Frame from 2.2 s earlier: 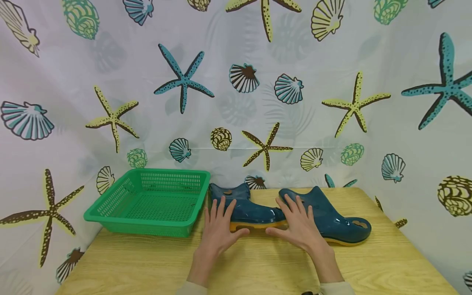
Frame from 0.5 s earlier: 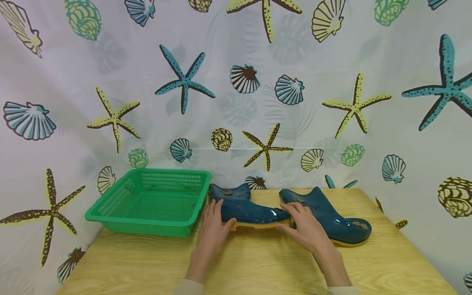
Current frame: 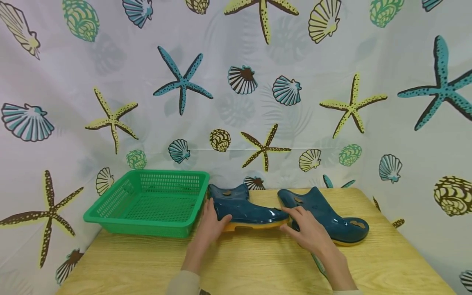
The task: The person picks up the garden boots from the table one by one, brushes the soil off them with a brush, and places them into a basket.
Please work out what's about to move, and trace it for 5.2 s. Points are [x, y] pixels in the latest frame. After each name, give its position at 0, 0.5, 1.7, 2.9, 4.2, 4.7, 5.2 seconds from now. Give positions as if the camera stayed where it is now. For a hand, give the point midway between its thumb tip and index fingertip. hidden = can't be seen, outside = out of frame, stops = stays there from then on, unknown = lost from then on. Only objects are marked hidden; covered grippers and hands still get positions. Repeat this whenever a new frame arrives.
pale green scrub brush: [320, 265] [320, 265] [320, 265] [320, 265] [328, 271] stops
right hand: [279, 214] [287, 220] [310, 240] [324, 262] [330, 277] [328, 275] unknown

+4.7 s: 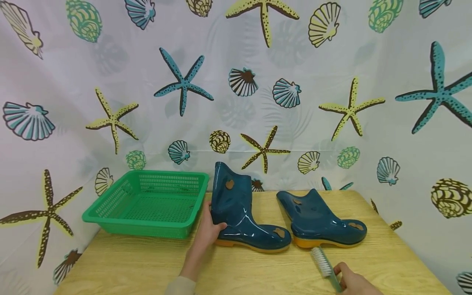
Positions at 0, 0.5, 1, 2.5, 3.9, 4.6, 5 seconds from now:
pale green scrub brush: [329, 272] [330, 270] [332, 267] [315, 239] [280, 202] [261, 191] [259, 190]
left hand: [221, 209] [220, 209] [219, 207] [218, 198] [219, 200] [218, 202] [220, 204]

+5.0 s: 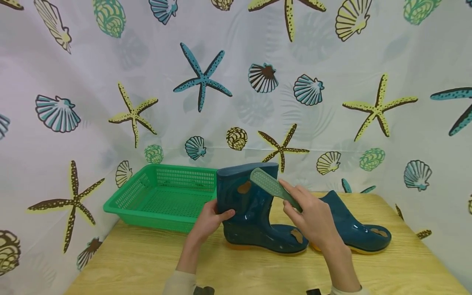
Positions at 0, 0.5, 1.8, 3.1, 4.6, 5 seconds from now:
pale green scrub brush: [279, 190] [278, 189] [270, 196] [270, 199] [268, 198] [264, 201]
right hand: [282, 190] [282, 190] [273, 195] [273, 198] [272, 198] [268, 201]

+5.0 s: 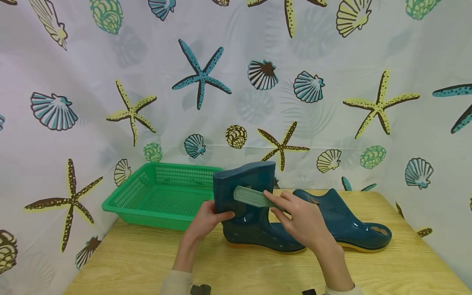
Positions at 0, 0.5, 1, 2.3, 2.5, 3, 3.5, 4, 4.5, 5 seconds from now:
pale green scrub brush: [263, 200] [271, 199] [265, 199] [272, 200] [273, 203] [271, 191] [260, 203] [260, 197] [262, 197] [261, 204]
right hand: [268, 200] [275, 199] [270, 199] [277, 200] [277, 203] [276, 194] [264, 203] [266, 198] [267, 199] [266, 204]

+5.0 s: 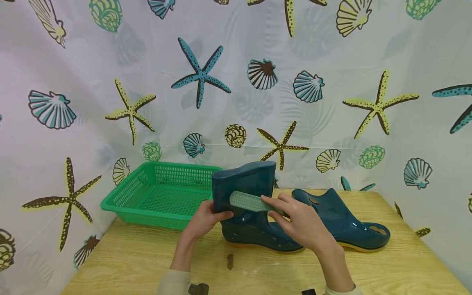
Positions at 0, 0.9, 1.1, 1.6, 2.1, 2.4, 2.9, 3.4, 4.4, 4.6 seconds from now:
pale green scrub brush: [260, 204] [287, 193] [289, 193] [297, 194] [304, 197] [305, 200] [307, 204] [307, 211] [306, 218] [307, 219]
right hand: [265, 204] [289, 193] [293, 193] [299, 194] [305, 195] [306, 198] [307, 202] [307, 209] [305, 217] [306, 218]

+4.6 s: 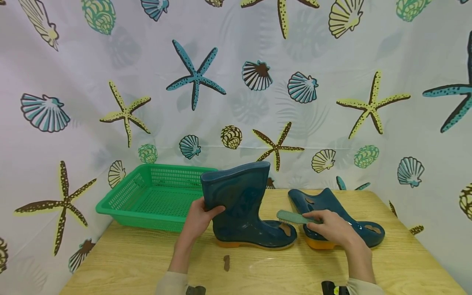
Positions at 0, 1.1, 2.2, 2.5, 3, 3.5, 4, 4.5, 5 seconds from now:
pale green scrub brush: [302, 219] [306, 219] [304, 220] [301, 225] [305, 221] [303, 224] [306, 222] [308, 228] [309, 226]
right hand: [302, 218] [306, 218] [304, 219] [301, 222] [306, 220] [303, 222] [306, 220] [308, 226] [309, 223]

